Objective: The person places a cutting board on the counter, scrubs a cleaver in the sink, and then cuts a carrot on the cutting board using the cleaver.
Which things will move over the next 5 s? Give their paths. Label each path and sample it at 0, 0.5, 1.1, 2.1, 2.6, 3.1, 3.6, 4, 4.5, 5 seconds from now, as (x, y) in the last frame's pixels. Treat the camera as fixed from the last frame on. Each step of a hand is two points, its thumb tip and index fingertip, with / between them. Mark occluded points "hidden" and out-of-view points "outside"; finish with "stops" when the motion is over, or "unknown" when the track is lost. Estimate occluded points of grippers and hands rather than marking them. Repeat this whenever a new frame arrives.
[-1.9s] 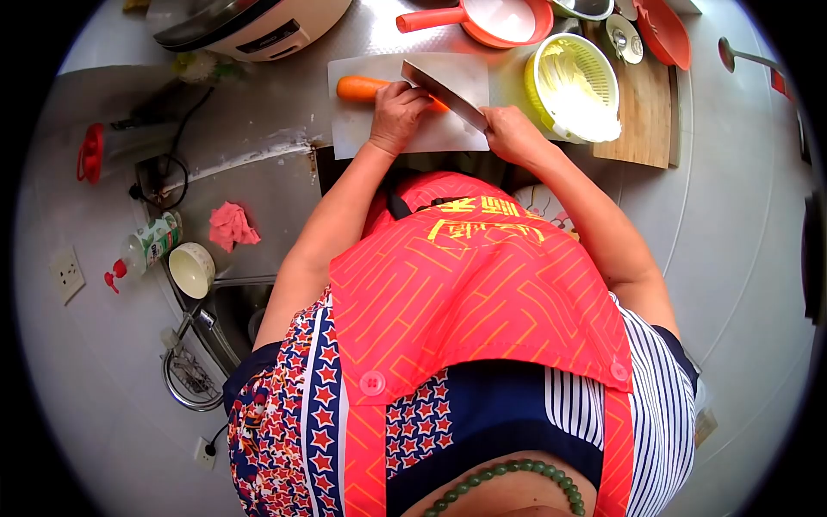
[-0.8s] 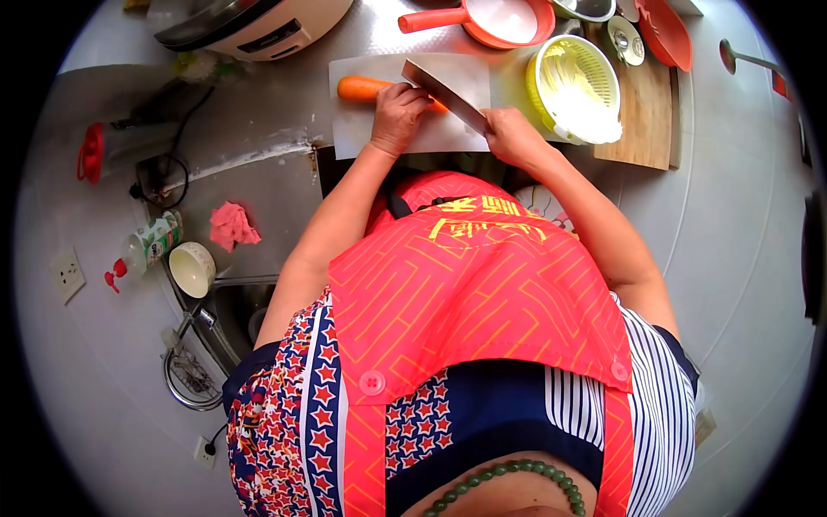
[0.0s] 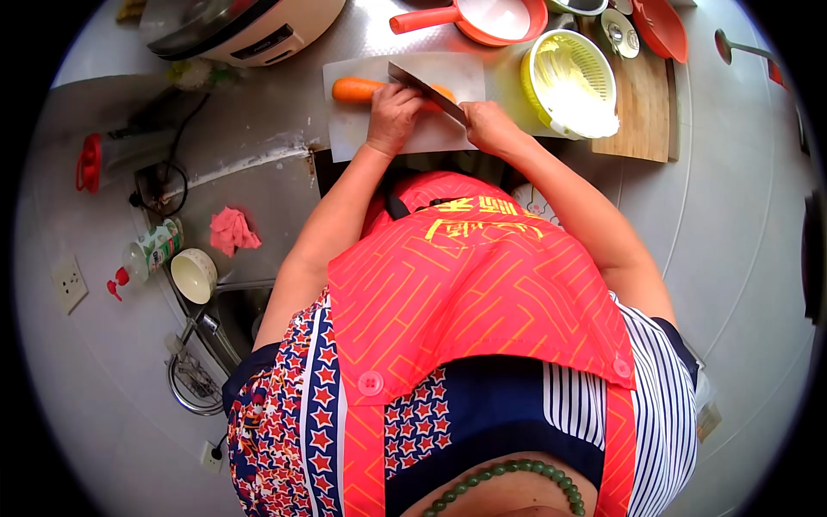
steel cleaver: (433, 94) (434, 94) (442, 97) (454, 86) (466, 96) (468, 95) (449, 105) (453, 106) (444, 101) (437, 98)
right hand: (474, 125)/(466, 122) (474, 124)/(467, 123) (486, 128)/(475, 126) (486, 121)/(481, 117) (502, 130)/(494, 123) (499, 131)/(486, 117) (492, 137)/(475, 127) (493, 139)/(480, 130) (485, 136)/(474, 128) (474, 131)/(466, 124)

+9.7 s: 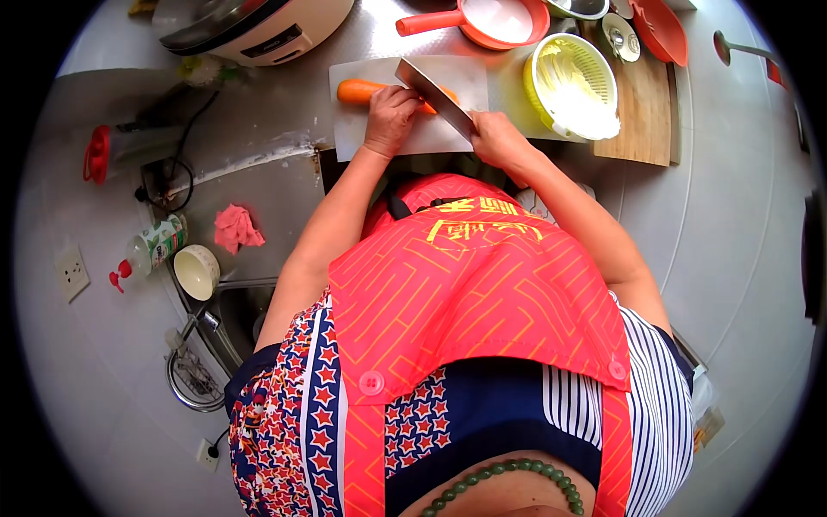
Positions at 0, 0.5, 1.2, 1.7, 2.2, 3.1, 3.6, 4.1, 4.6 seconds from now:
right hand: (478, 134)/(466, 129) (475, 136)/(463, 128) (459, 129)/(454, 124) (477, 139)/(470, 136) (466, 133)/(459, 129) (471, 135)/(462, 132) (469, 138)/(461, 135) (452, 132)/(449, 127) (460, 133)/(454, 130)

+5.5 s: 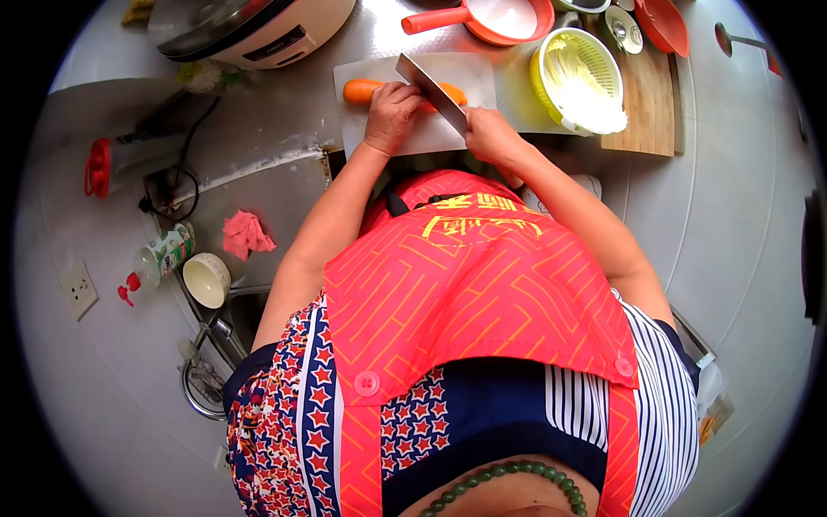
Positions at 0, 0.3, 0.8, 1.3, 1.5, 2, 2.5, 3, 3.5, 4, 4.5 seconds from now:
right hand: (470, 131)/(464, 127) (458, 129)/(454, 121) (467, 129)/(460, 125) (474, 137)/(468, 134) (468, 135)/(459, 132) (458, 128)/(448, 120) (475, 140)/(463, 134) (467, 138)/(459, 131) (457, 133)/(449, 126) (468, 139)/(460, 135) (463, 138)/(457, 135)

